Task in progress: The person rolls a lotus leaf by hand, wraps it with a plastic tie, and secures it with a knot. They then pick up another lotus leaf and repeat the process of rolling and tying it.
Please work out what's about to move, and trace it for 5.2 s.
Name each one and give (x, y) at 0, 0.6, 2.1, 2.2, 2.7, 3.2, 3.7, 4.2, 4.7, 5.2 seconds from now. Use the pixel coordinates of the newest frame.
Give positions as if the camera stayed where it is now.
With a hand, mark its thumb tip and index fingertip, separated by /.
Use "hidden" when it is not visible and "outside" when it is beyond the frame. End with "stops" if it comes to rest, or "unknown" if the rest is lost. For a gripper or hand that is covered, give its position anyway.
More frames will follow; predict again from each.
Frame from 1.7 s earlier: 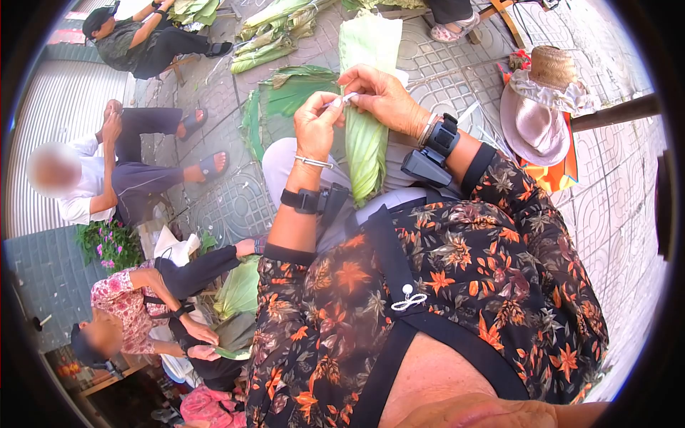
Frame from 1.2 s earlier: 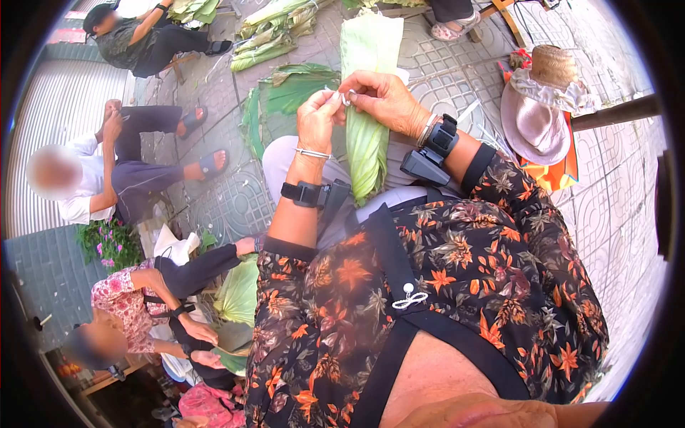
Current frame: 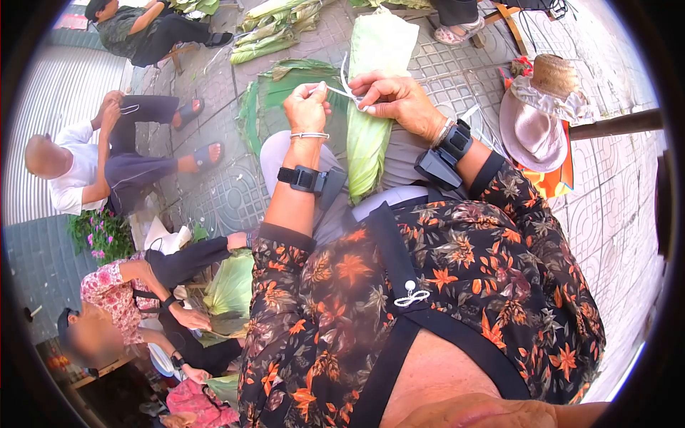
rolled light green lotus leaf: (374, 112) (377, 110) (438, 45) stops
left hand: (323, 81)/(324, 85) (367, 123)/(368, 121) (379, 109)/(381, 109) (388, 116)/(389, 114) (402, 100)/(402, 97) (354, 84)/(356, 82) (347, 102)/(347, 100) (360, 100)/(361, 98) stops
right hand: (370, 112)/(364, 107) (375, 104)/(362, 90) (466, 91)/(466, 99) (470, 115)/(469, 123) (458, 99)/(457, 99) (423, 72)/(421, 72) (389, 83)/(390, 78) (406, 85)/(405, 81) (408, 84)/(407, 79) (417, 79)/(416, 75)

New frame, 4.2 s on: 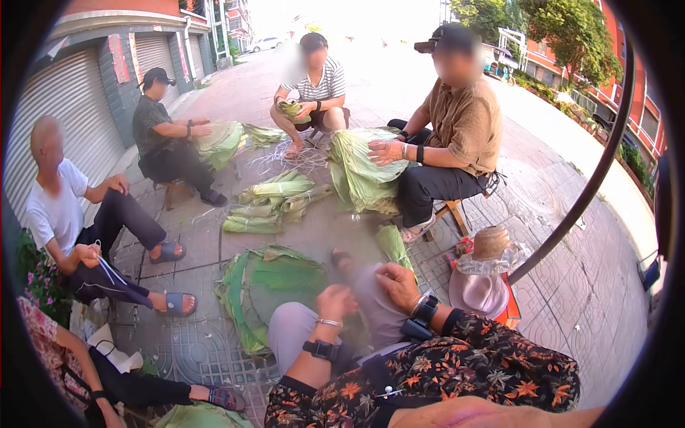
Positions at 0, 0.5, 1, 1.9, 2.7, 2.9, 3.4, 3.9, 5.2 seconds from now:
left hand: (348, 288)/(348, 288) (345, 290)/(346, 290) (345, 289)/(345, 289) (291, 270)/(291, 269) (296, 293)/(295, 286) (306, 283)/(307, 271) (304, 284)/(311, 273) (308, 281)/(312, 275) (260, 274)/(259, 270)
right hand: (380, 279)/(379, 276) (381, 278)/(380, 275) (387, 274)/(386, 271) (391, 268)/(391, 267) (404, 270)/(406, 268) (406, 272)/(409, 270) (407, 271)/(409, 270) stops

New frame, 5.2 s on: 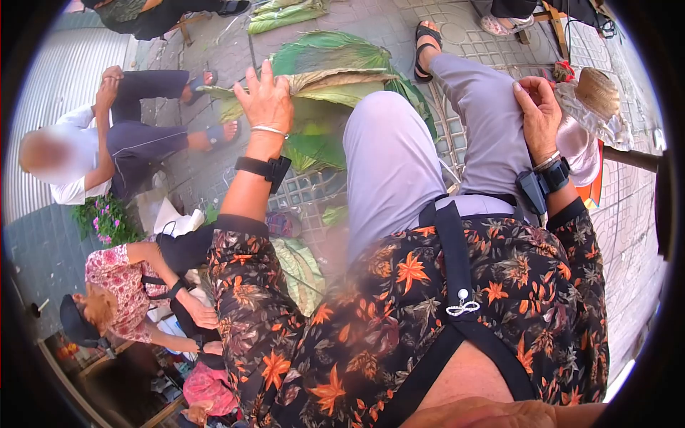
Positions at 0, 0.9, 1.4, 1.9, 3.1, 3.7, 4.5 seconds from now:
lotus leaf with tan underside: (308, 94) (560, 162) (578, 93) (501, 119) (469, 94) (506, 81) (461, 100)
left hand: (281, 87)/(280, 80) (456, 129)/(482, 105) (441, 67)/(421, 51) (430, 89)/(423, 67) (439, 108)/(440, 96) (424, 85)/(437, 80) (396, 71)/(423, 66)
right hand: (518, 87)/(520, 82) (497, 61)/(479, 49) (506, 88)/(490, 67) (476, 96)/(463, 84) (462, 120)/(435, 105) (467, 96)/(470, 104) (442, 116)/(435, 115)

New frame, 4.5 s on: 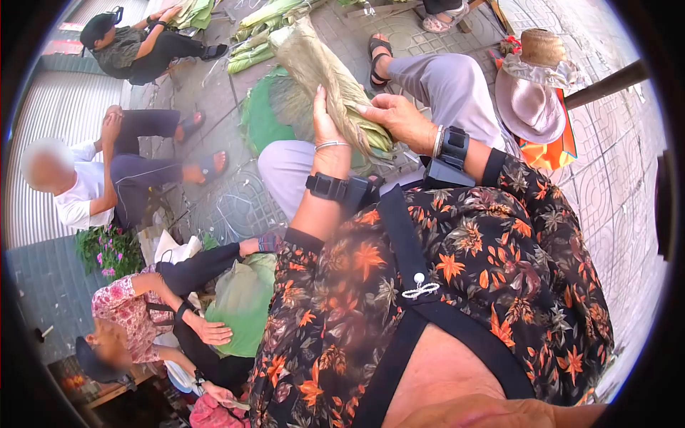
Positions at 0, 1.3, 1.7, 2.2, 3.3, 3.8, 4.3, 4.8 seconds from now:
lotus leaf with tan underside: (332, 88) (317, 97) (300, 104) (291, 118) (268, 142) (276, 142) (276, 138) (334, 9)
long white plastic tie: hidden hidden hidden hidden (492, 145) (490, 153) (474, 153) (442, 70)
left hand: (320, 87)/(346, 77) (341, 102)/(341, 88) (325, 113)/(323, 101) (308, 122)/(302, 112) (283, 149)/(281, 142) (290, 148)/(290, 143) (288, 142)/(289, 137) (359, 81)/(364, 44)
right hand: (362, 114)/(364, 116) (366, 126)/(364, 127) (382, 93)/(380, 100) (525, 90)/(524, 91) (490, 161)/(488, 158) (492, 162)/(490, 157) (477, 152)/(475, 154) (445, 72)/(444, 75)

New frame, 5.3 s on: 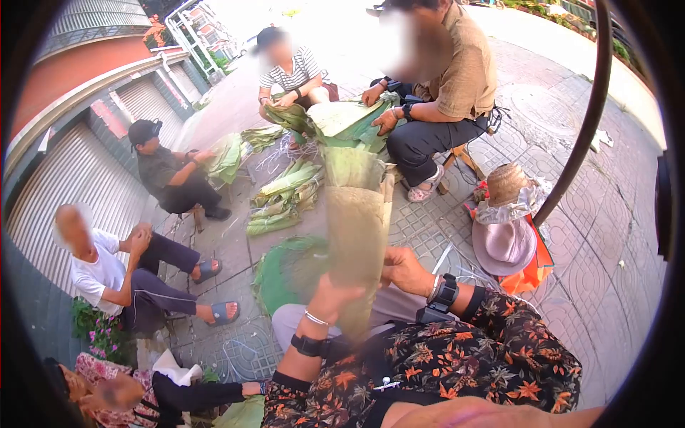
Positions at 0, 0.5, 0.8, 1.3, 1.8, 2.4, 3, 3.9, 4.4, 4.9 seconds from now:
lotus leaf with tan underside: (356, 238) (345, 243) (349, 246) (357, 248) (367, 264) (360, 282) (361, 274) stops
long white plastic tie: (389, 263) (391, 252) (395, 237) (375, 251) (349, 256) (341, 265) (341, 252) (350, 262) (346, 256) (343, 257)
left hand: (362, 293)/(366, 267) (356, 289)/(358, 267) (358, 289)/(360, 267) (364, 288)/(365, 266) (377, 288)/(362, 256) (340, 275)/(329, 262) (323, 268)/(333, 253) (349, 271)/(349, 261) (345, 258)/(345, 266) (338, 252)/(339, 250)
right hand: (375, 272)/(365, 265) (389, 265)/(389, 260) (390, 256)/(387, 248) (385, 258)/(376, 250) (355, 247)/(349, 245) (349, 262)/(342, 261) (345, 269)/(344, 264) (354, 252)/(349, 256) (350, 253)/(351, 256) (348, 257)/(352, 262)

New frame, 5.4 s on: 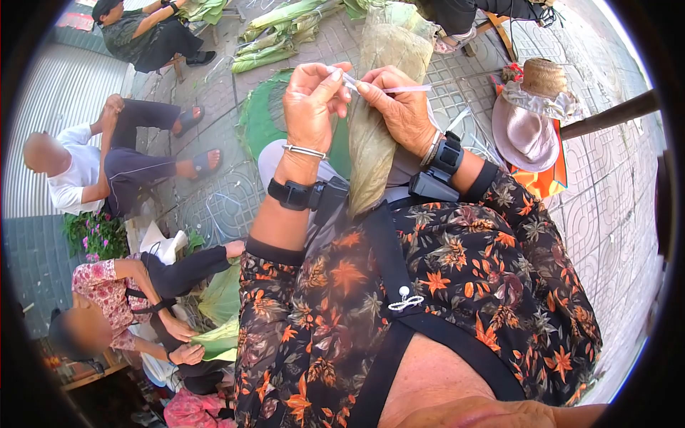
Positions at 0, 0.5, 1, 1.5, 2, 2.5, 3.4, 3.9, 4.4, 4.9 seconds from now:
long white plastic tie: (352, 83) (352, 85) (349, 89) (352, 93) (358, 73) (369, 82) (365, 93) (365, 94) (359, 93) (360, 95)
left hand: (336, 73)/(331, 71) (330, 75)/(323, 74) (319, 83)/(315, 84) (314, 80)/(306, 80) (358, 75)/(354, 73) (357, 94)/(357, 87) (360, 96)/(359, 95) (358, 92)/(357, 89) (343, 85)/(340, 86) (326, 76)/(322, 72)
right hand: (363, 88)/(370, 97) (361, 90)/(373, 98) (374, 85)/(391, 96) (365, 77)/(371, 89) (362, 95)/(363, 89) (367, 83)/(368, 83) (372, 98)/(370, 90) (374, 104)/(366, 94) (375, 107)/(374, 99) (376, 117)/(379, 110)

